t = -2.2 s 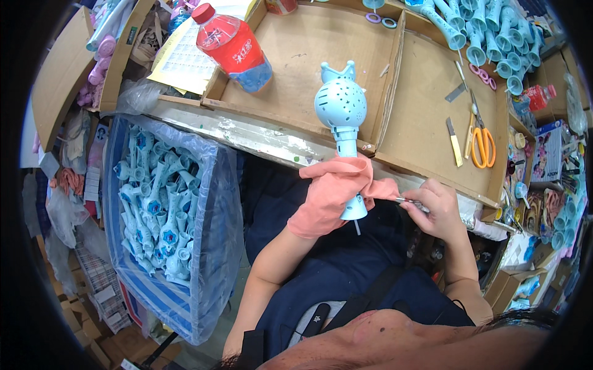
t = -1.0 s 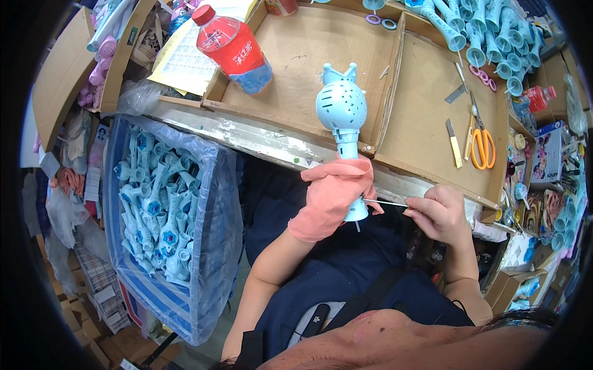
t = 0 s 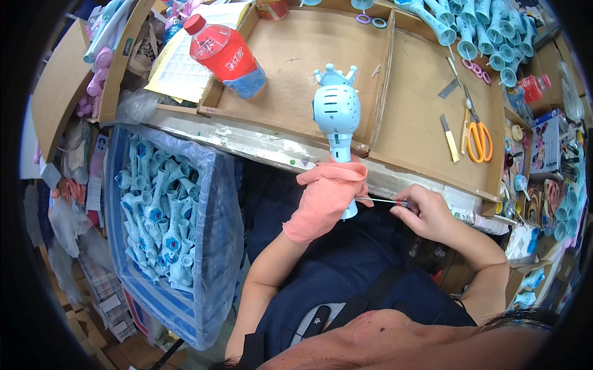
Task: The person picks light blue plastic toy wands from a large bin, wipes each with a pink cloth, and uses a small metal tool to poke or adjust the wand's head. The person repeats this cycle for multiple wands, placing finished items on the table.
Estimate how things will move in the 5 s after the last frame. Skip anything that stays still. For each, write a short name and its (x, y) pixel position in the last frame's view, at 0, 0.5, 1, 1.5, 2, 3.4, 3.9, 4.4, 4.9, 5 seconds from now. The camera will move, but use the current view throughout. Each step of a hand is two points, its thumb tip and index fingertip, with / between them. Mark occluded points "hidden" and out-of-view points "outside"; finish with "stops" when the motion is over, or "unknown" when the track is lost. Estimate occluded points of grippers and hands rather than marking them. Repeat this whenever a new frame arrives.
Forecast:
light blue toy wand: (340, 144) (338, 145) (337, 145) (338, 145) (340, 145) (351, 166) (320, 212) (307, 220) (330, 236) (331, 236)
pink cloth: (325, 199) (325, 199) (325, 199) (324, 199) (324, 199) (315, 230) (273, 224) (255, 239) (269, 248) (267, 249)
small screwdriver: (393, 202) (386, 201) (389, 205) (387, 200) (386, 204) (426, 113) stops
left hand: (362, 180)/(357, 186) (364, 178)/(360, 181) (364, 177)/(361, 178) (359, 177)/(356, 184) (360, 179)/(360, 177) (352, 215)/(348, 210) (261, 181)/(301, 166) (248, 191)/(287, 186) (312, 244)/(324, 221) (312, 246)/(324, 225)
right hand: (393, 211)/(398, 202) (390, 193)/(389, 209) (388, 213)/(396, 204) (391, 198)/(391, 202) (386, 214)/(391, 204) (358, 179)/(337, 167) (328, 219)/(316, 210) (323, 229)/(313, 219) (320, 232)/(311, 215) (319, 232)/(311, 215)

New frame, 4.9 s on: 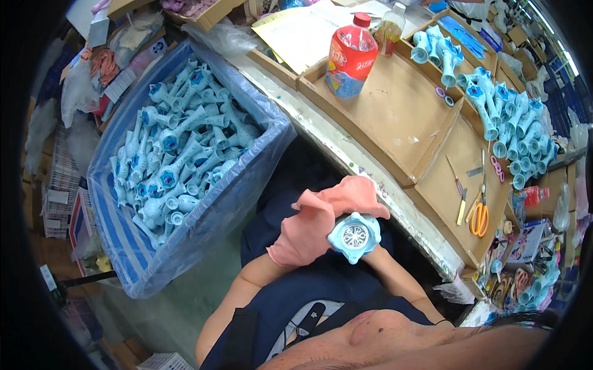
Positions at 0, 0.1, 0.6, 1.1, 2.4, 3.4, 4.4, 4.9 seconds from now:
light blue toy wand: (355, 238) (356, 238) (356, 226) (452, 115) hidden hidden hidden hidden
light blue toy wand: hidden hidden hidden hidden hidden hidden (197, 160) (197, 133)
pink cloth: (317, 220) (316, 219) (318, 212) (267, 192) (260, 208) (233, 212) (142, 191) (126, 194)
red-labelled iced tea bottle: (351, 58) (351, 58) (351, 58) (351, 58) (334, 94) (353, 60) (345, 60) (345, 60)
left hand: (358, 231)/(382, 213) (359, 231)/(384, 214) (330, 222)/(326, 210) (258, 162)/(266, 169) (240, 177)/(272, 164) (194, 181)/(235, 168) (148, 167)/(147, 167) (136, 175)/(133, 175)
right hand: (331, 237)/(333, 218) (331, 237)/(332, 219) (335, 235)/(336, 218) (453, 166)/(447, 156) (341, 110)/(326, 91) (344, 71)/(367, 45) (217, 157)/(209, 149) (216, 153)/(211, 160)

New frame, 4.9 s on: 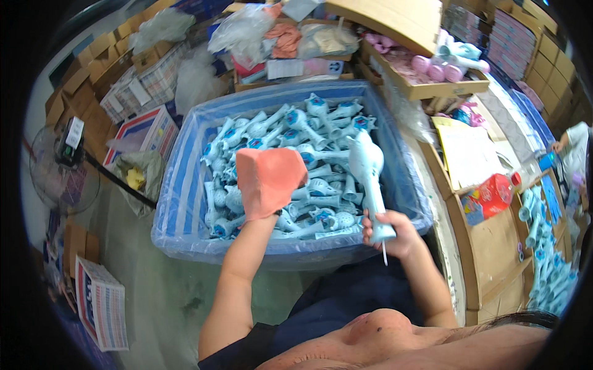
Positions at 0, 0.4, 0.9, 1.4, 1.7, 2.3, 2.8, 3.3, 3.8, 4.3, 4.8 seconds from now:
light blue toy wand: (372, 185) (398, 263) (407, 250) (401, 277) (404, 270) (400, 303) (403, 306) (427, 292) (413, 311) (402, 310) (432, 285)
pink cloth: (269, 179) (383, 253) (389, 272) (394, 264) (386, 276) (392, 273) (396, 283) (407, 287) (398, 298) (402, 282) (413, 293)
left hand: (295, 175)/(292, 171) (407, 232)/(418, 238) (411, 233)/(418, 240) (400, 229)/(438, 246) (390, 231)/(420, 257) (410, 257)/(412, 253) (414, 266)/(416, 270) (439, 263)/(451, 266) (428, 304)/(438, 287) (427, 286)/(434, 280) (430, 260)/(447, 261)
right hand: (380, 213)/(366, 213) (380, 296)/(394, 289) (384, 281)/(397, 277) (369, 306)/(371, 299) (380, 302)/(383, 295) (389, 335)/(404, 330) (391, 337)/(406, 331) (401, 315)/(413, 308) (405, 301)/(415, 288) (387, 334)/(396, 321) (396, 312)/(409, 307)

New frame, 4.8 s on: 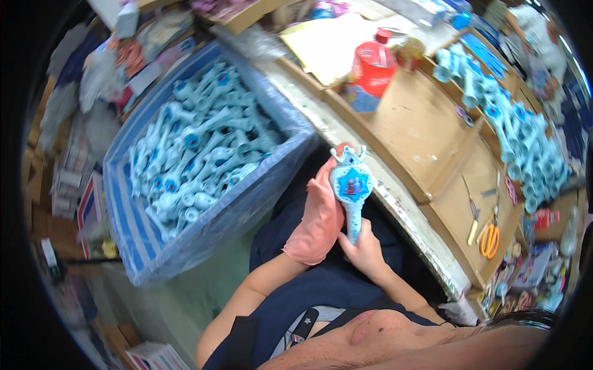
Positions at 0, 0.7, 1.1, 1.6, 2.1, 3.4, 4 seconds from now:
light blue toy wand: (352, 196) (389, 229) (388, 229) (394, 229) (392, 230) (337, 191) (341, 191)
pink cloth: (317, 217) (367, 218) (370, 218) (375, 218) (371, 219) (325, 216) (330, 217)
small screwdriver: (471, 199) (471, 199) (471, 199) (471, 199) (471, 199) (397, 235) (388, 254)
small yellow-handled knife: (473, 228) (473, 228) (482, 216) (435, 206) (441, 205) (457, 221) (457, 221)
left hand: (311, 175)/(346, 165) (391, 188)/(402, 213) (391, 186)/(402, 222) (397, 185)/(405, 224) (396, 195)/(400, 228) (366, 203)/(364, 191) (372, 205)/(371, 186)
right hand: (336, 237)/(352, 226) (473, 221)/(478, 224) (474, 226)/(479, 221) (435, 205)/(439, 206) (440, 205)/(443, 207) (398, 248)/(406, 238) (393, 261)/(401, 253)

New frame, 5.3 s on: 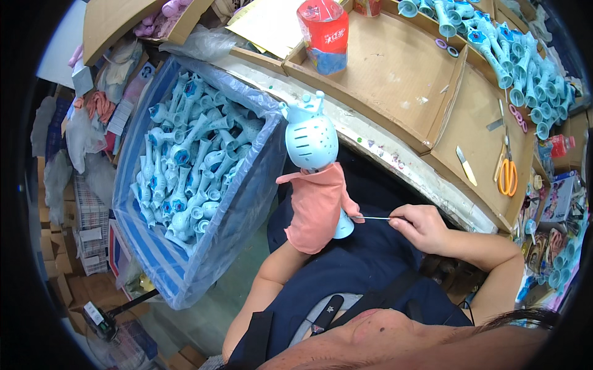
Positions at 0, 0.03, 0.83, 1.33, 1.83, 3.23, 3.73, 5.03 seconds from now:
light blue toy wand: (319, 168) (320, 169) (321, 167) (330, 172) (329, 175) (379, 201) (399, 151) (399, 154)
pink cloth: (315, 205) (315, 206) (314, 205) (314, 209) (313, 211) (346, 235) (366, 198) (360, 205)
small screwdriver: (385, 218) (385, 217) (381, 215) (387, 225) (386, 226) (511, 116) stops
small yellow-handled knife: (466, 166) (466, 166) (466, 166) (466, 166) (466, 166) (466, 166) (483, 158) (411, 197)
left hand: (369, 203)/(337, 173) (368, 202)/(334, 173) (374, 187)/(354, 192) (368, 213)/(345, 182) (365, 214)/(344, 180) (382, 234)/(392, 218) (379, 146)/(423, 182) (403, 189)/(400, 174)
right hand: (388, 222)/(390, 218) (386, 217)/(389, 217) (384, 214)/(383, 223) (387, 238)/(390, 227) (387, 224)/(387, 237) (469, 169)/(481, 156) (476, 166)/(480, 159) (405, 202)/(411, 200)

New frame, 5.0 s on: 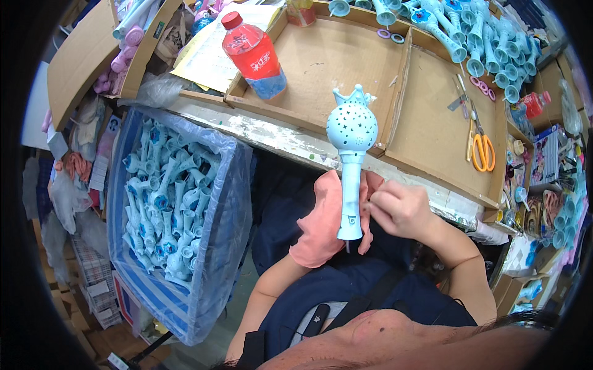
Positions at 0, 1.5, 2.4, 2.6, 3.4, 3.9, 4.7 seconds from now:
small yellow-handled knife: (372, 203) (374, 210) (373, 199) (373, 198) (367, 217) (365, 217) (372, 211)
left hand: (361, 198)/(357, 182) (375, 215)/(363, 192) (372, 209)/(359, 189) (367, 202)/(361, 192) (374, 208)/(364, 195) (376, 213)/(362, 191) (368, 206)/(361, 187)
right hand: (369, 209)/(375, 206) (371, 210)/(377, 209) (373, 203)/(379, 201) (371, 202)/(378, 201) (369, 215)/(376, 213) (369, 216)/(376, 214) (378, 213)/(387, 211)

